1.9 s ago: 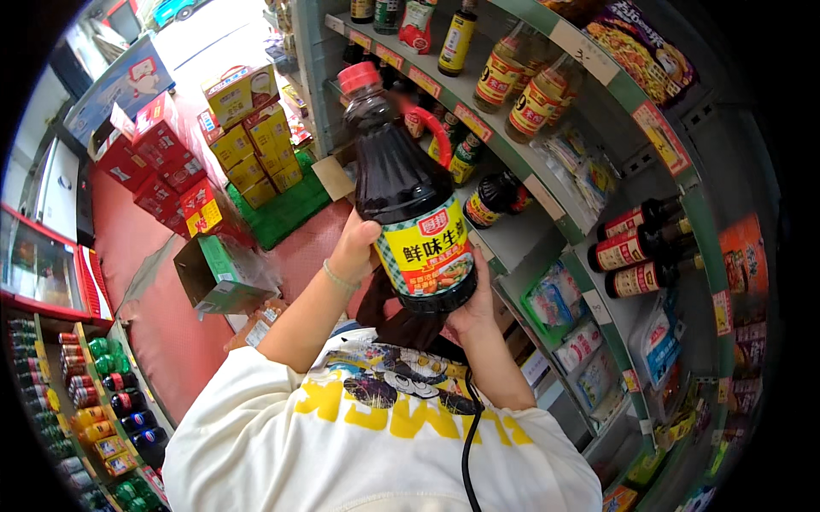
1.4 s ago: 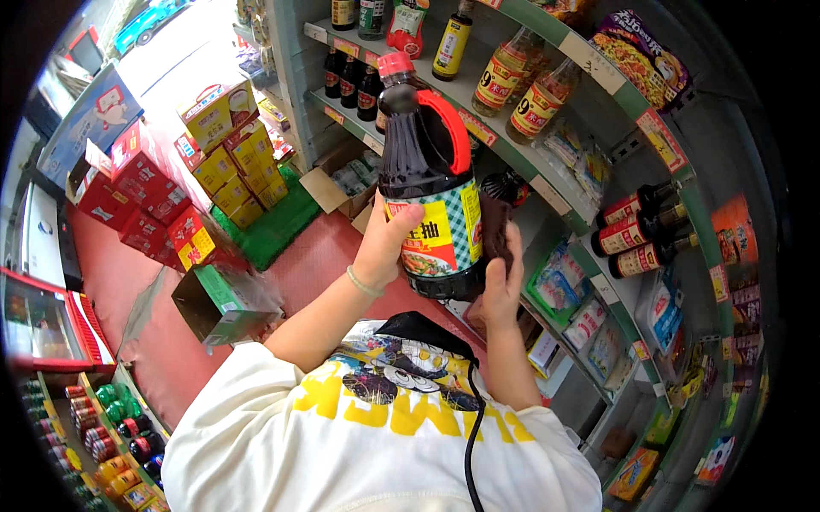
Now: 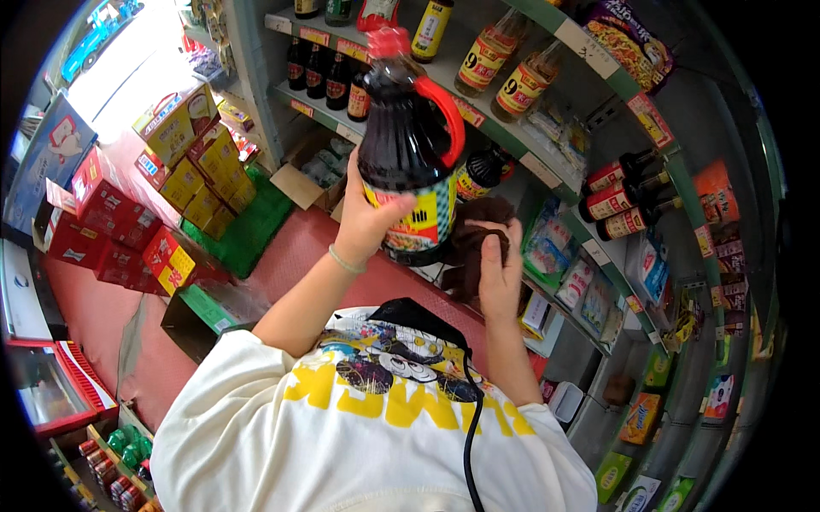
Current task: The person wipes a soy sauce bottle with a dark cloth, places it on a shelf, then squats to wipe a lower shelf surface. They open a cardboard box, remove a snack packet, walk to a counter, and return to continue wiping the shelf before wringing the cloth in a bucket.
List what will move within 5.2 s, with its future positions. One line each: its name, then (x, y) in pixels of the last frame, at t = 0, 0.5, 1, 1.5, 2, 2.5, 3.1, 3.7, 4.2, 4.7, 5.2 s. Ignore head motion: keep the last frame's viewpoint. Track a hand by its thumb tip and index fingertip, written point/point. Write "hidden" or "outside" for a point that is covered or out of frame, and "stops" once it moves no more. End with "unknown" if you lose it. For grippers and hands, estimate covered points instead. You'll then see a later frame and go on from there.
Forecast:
large soy sauce bottle with red cap and handle: (407, 164) (436, 194) (419, 219) (421, 227) (456, 217) (486, 215) (534, 265) (514, 257) (508, 242) (497, 236) (474, 223)
dark brown cloth: (474, 243) (496, 210) (472, 238) (469, 247) (495, 258) (518, 248) (550, 205) (551, 201) (546, 267) (546, 249) (521, 252)
left hand: (410, 199)/(381, 143) (440, 241)/(408, 165) (421, 264)/(399, 181) (419, 269)/(403, 193) (447, 261)/(426, 185) (474, 267)/(453, 173) (459, 275)/(481, 261) (445, 267)/(462, 254) (438, 235)/(474, 271) (445, 242)/(491, 294) (474, 282)/(449, 185)
right hand: (485, 238)/(483, 222) (482, 198)/(493, 181) (451, 241)/(458, 224) (450, 245)/(457, 233) (499, 213)/(494, 207) (526, 218)/(525, 200) (579, 232)/(563, 213) (566, 227)/(559, 219) (560, 213)/(556, 201) (547, 212)/(545, 210) (507, 224)/(511, 220)

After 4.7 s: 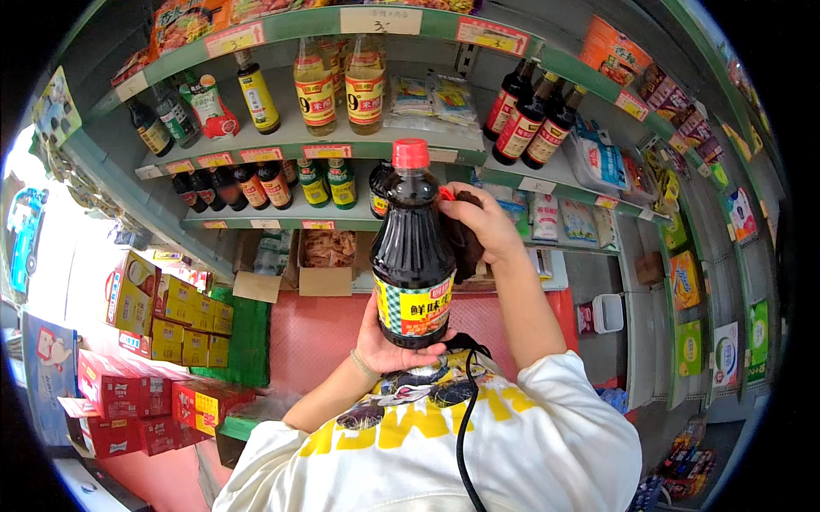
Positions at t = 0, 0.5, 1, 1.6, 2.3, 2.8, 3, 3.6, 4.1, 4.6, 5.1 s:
large soy sauce bottle with red cap and handle: (413, 256) (378, 264) (391, 270) (395, 275) (429, 250) (436, 222) (432, 211) (430, 188) stops
dark brown cloth: (464, 241) (441, 263) (310, 172) (399, 199) (463, 276) (465, 235) (461, 219) (451, 212) (451, 216) (461, 268) (338, 313)
left hand: (376, 287)/(445, 305) (414, 313)/(345, 238) (410, 307)/(357, 245) (409, 307)/(360, 254) (441, 274)/(410, 232) (392, 276)/(359, 264) (359, 331)/(335, 331) (364, 374)/(349, 373) (369, 370)/(354, 369) (350, 366)/(338, 361) (333, 296)/(353, 292)
right hand: (442, 206)/(440, 204) (407, 248)/(409, 240) (328, 215)/(335, 192) (379, 219)/(385, 202) (454, 229)/(449, 230) (452, 194)/(456, 203) (450, 178)/(454, 178) (451, 169)/(451, 162) (448, 176)/(451, 168) (460, 235)/(462, 243) (358, 295)/(355, 285)

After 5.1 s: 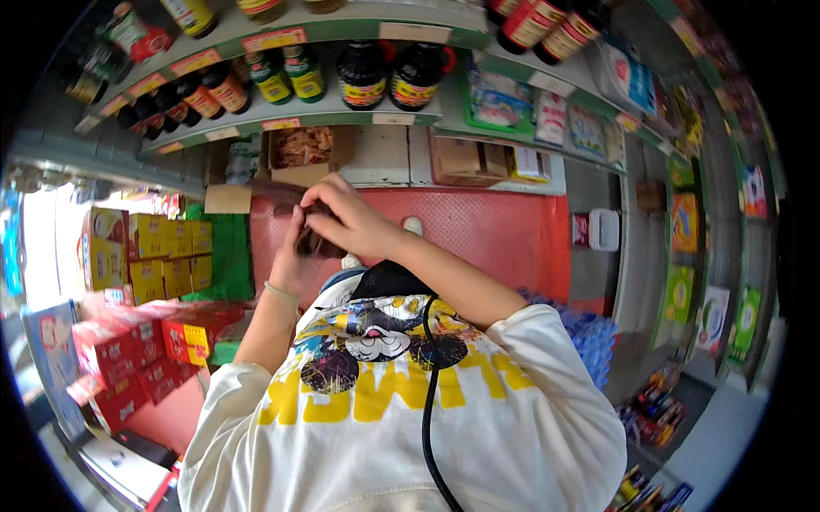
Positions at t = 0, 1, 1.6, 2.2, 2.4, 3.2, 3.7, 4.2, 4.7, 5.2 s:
dark brown cloth: (305, 230) (363, 196) (358, 230) (379, 155) (379, 155) (382, 130) (375, 132) stops
cardboard box of orange packets: (305, 150) (305, 150) (305, 150) (305, 150) (305, 150) (321, 152) (307, 150) (303, 157) (300, 153) (299, 166)
left hand: (296, 213)/(321, 203) (371, 215)/(361, 200) (357, 234)/(354, 231) (344, 177)/(330, 168) (333, 170)/(311, 157) (332, 163)/(311, 156) (336, 163)/(313, 156) (289, 171)/(290, 170) (291, 170)/(298, 175) (272, 182)/(276, 187)
right hand: (322, 214)/(318, 200) (381, 190)/(346, 168) (372, 208)/(347, 202) (397, 141)/(398, 125) (384, 151)/(397, 131) (365, 122)/(365, 109) (356, 129)/(352, 131) (325, 116)/(326, 119) (338, 113)/(341, 113) (344, 137)/(344, 136)

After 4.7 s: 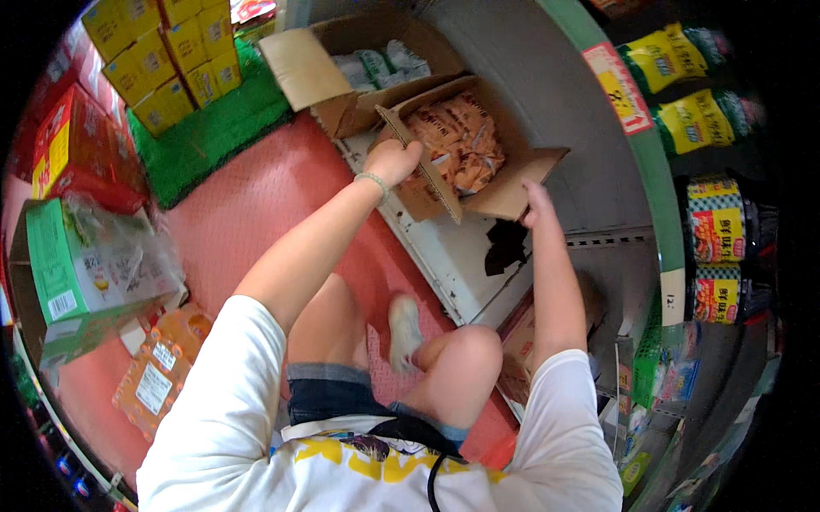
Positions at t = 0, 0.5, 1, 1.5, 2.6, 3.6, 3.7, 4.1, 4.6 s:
cardboard box of orange packets: (455, 147) (447, 157) (416, 177) (406, 187) (248, 236) (242, 236) stops
cardboard box of white and green packets: (372, 70) (372, 70) (372, 70) (372, 70) (372, 70) (372, 67) (371, 68) (320, 84) (246, 91)
left hand: (419, 146)/(408, 163) (395, 115)/(378, 133) (308, 164)/(313, 177) (328, 197)/(330, 203) (175, 268)/(167, 279) (347, 82)/(301, 80) (351, 84)/(305, 80) (255, 98)/(239, 75) (151, 152)/(151, 127)
right hand: (523, 175)/(517, 179) (517, 207)/(509, 205) (545, 162)/(546, 156) (478, 167)/(478, 161) (303, 205)/(313, 194) (424, 68)/(426, 88) (428, 76)/(428, 90) (369, 113)/(366, 117) (260, 122)/(262, 125)

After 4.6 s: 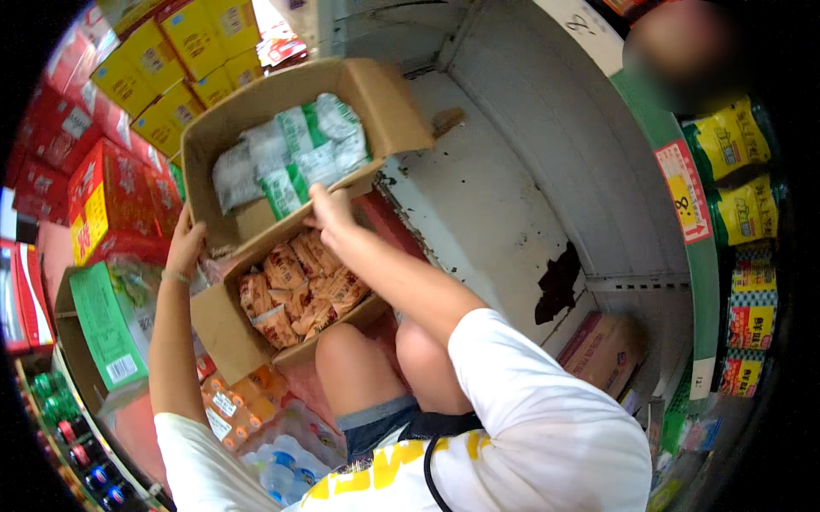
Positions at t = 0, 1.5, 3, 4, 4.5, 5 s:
cardboard box of white and green packets: (292, 154) (250, 202) stops
scrap of brown packing tape: (447, 122) (432, 148) (314, 245) (183, 242) hidden hidden
left hand: (202, 225)/(196, 196) (285, 252)/(277, 226) (306, 229)/(312, 213) (245, 268)/(254, 258) (189, 442)/(185, 418) unknown
right hand: (311, 193)/(313, 193) (445, 133)/(446, 130) (363, 265)/(352, 255) (261, 250)/(256, 254) (202, 425)/(196, 419) unknown

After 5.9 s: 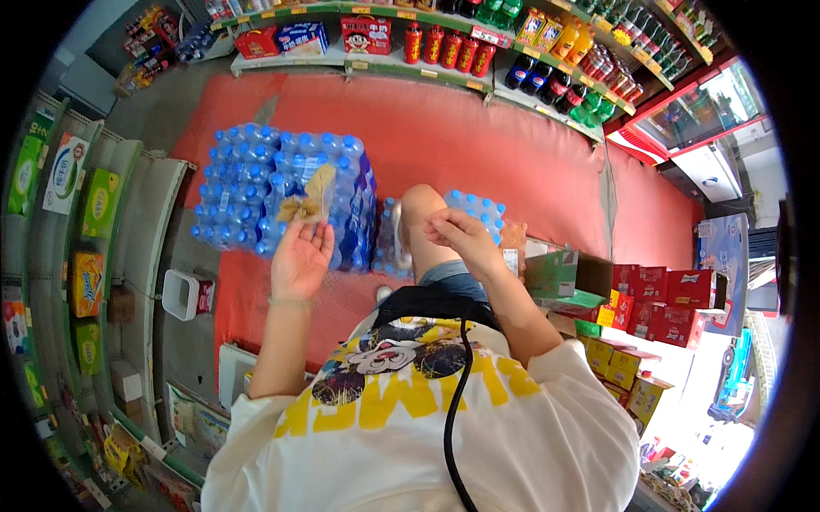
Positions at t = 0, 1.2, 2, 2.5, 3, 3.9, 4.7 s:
scrap of brown packing tape: (309, 198) (562, 11) (688, 131) (724, 186) (746, 248) (710, 417) outside
left hand: (296, 219)/(304, 210) (560, 15)/(564, 18) (684, 126)/(686, 135) (721, 182)/(722, 187) (744, 247)/(743, 253) (711, 414)/(711, 415) outside
right hand: (438, 222)/(429, 221) (565, 14)/(570, 12) (684, 127)/(691, 133) (726, 188)/(725, 191) (749, 248)/(748, 250) (724, 418)/(726, 420) outside

